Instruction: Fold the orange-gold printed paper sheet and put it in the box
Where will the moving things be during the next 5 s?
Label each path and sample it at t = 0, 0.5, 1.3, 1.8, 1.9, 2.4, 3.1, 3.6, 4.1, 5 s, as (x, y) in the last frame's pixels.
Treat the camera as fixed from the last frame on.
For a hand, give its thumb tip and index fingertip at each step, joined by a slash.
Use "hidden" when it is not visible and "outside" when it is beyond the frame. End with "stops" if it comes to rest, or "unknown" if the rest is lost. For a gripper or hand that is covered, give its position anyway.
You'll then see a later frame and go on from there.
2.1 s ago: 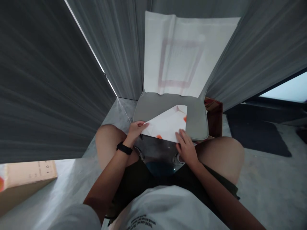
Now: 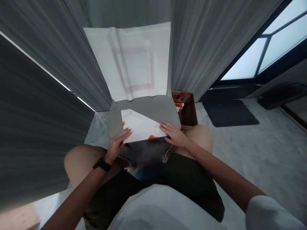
folded white paper sheet with orange-gold print: (141, 127) (139, 130) (147, 131) (141, 107) (140, 114) (141, 118) (139, 117) (138, 117) stops
left hand: (125, 140)/(132, 133) (125, 137)/(126, 135) (130, 144)/(135, 137) (121, 98)/(125, 101) (126, 102)/(129, 105) (131, 110)/(131, 111) (139, 141)/(143, 135) (141, 138)/(143, 136) (141, 132)/(141, 133) (142, 131)/(140, 133)
right hand: (165, 137)/(158, 127) (160, 134)/(155, 130) (172, 130)/(165, 127) (157, 84)/(159, 86) (154, 94)/(156, 96) (164, 108)/(164, 110) (150, 137)/(146, 135) (148, 135)/(146, 135) (149, 130)/(150, 133) (148, 129)/(150, 133)

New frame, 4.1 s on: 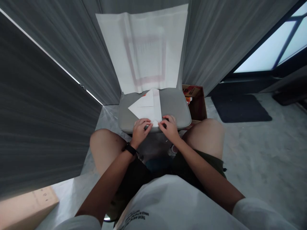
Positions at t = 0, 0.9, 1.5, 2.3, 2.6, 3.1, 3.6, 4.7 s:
right hand: (159, 123)/(160, 125) (158, 122)/(159, 125) (158, 122)/(160, 125) (158, 122)/(159, 121) (155, 123)/(159, 118) (157, 123)/(161, 115) (158, 124)/(158, 118) (154, 130)/(154, 121)

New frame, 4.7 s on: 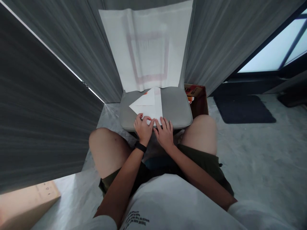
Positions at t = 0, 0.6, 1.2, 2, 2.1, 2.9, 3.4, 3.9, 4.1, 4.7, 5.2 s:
folded white paper sheet with orange-gold print: (149, 105) (149, 107) (150, 107) (150, 107) (150, 107) (150, 107) (150, 107) (149, 108) (149, 108) (146, 114) (145, 111)
left hand: (153, 119)/(150, 120) (153, 119)/(150, 120) (148, 131)/(150, 132) unknown
right hand: (154, 128)/(155, 120) (162, 131)/(160, 124) (174, 124)/(170, 123) (171, 125)/(167, 124) (171, 125)/(166, 124) (158, 127)/(156, 122) (159, 130)/(156, 123) (161, 129)/(157, 126) (162, 131)/(156, 127) (176, 125)/(174, 121) (168, 107)/(170, 107)

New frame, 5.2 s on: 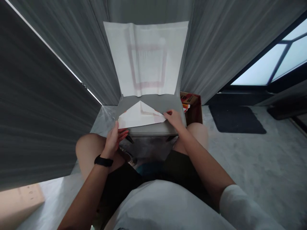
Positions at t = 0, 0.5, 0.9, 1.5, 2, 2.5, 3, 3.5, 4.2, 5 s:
folded white paper sheet with orange-gold print: (141, 116) (147, 114) (145, 112) (142, 112) (145, 116) (146, 115) (145, 114) (145, 115) (145, 115) (155, 119)
left hand: (117, 121)/(123, 126) (126, 108)/(127, 111) (122, 110)/(119, 108) (140, 128)/(142, 124) (148, 136)/(153, 131) (149, 136)/(151, 132) (148, 133)/(148, 135) (145, 134)/(141, 135) (149, 131)/(151, 136) (150, 136)/(149, 142)
right hand: (164, 113)/(166, 113) (163, 128)/(163, 123) (167, 127)/(167, 127) (157, 126)/(159, 127) (155, 133)/(155, 133) (155, 134)/(152, 132) (150, 128)/(153, 130) (151, 128)/(153, 129) (150, 127)/(153, 128) (152, 136)/(151, 142)

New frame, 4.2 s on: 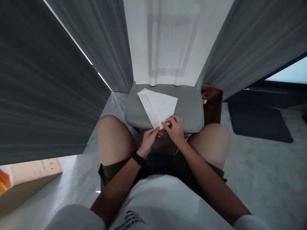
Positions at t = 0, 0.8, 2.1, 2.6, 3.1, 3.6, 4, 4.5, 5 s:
folded white paper sheet with orange-gold print: (158, 107) (169, 113) (173, 115) (175, 116) (171, 116) (172, 115) (158, 124) (167, 119) (164, 119)
left hand: (161, 126)/(162, 131) (162, 131)/(160, 138) (160, 129)/(158, 137) (166, 135)/(167, 140) (166, 135)/(162, 141) (167, 135)/(162, 142) (174, 158)/(169, 163) (143, 121)/(141, 125) (147, 123)/(142, 121)
right hand: (163, 121)/(166, 123) (165, 132)/(162, 137) (169, 133)/(163, 141) (174, 132)/(168, 140) (168, 133)/(165, 140) (169, 132)/(167, 139) (173, 134)/(172, 138) (185, 122)/(184, 121) (184, 123)/(183, 121)

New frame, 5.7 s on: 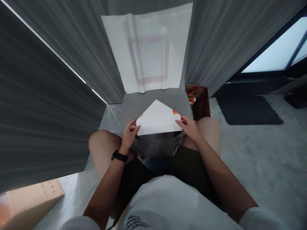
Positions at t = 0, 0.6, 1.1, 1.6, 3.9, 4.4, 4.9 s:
folded white paper sheet with orange-gold print: (158, 119) (158, 118) (160, 117) (163, 112) (160, 112) stops
left hand: (141, 125)/(136, 122) (140, 129)/(137, 126) (148, 131)/(145, 133) (190, 126)/(193, 128) (154, 124)/(152, 116) (152, 124)/(151, 116) (147, 121)/(149, 115)
right hand: (176, 121)/(175, 119) (178, 121)/(178, 121) (176, 108)/(175, 104) (148, 96)/(143, 91) unknown

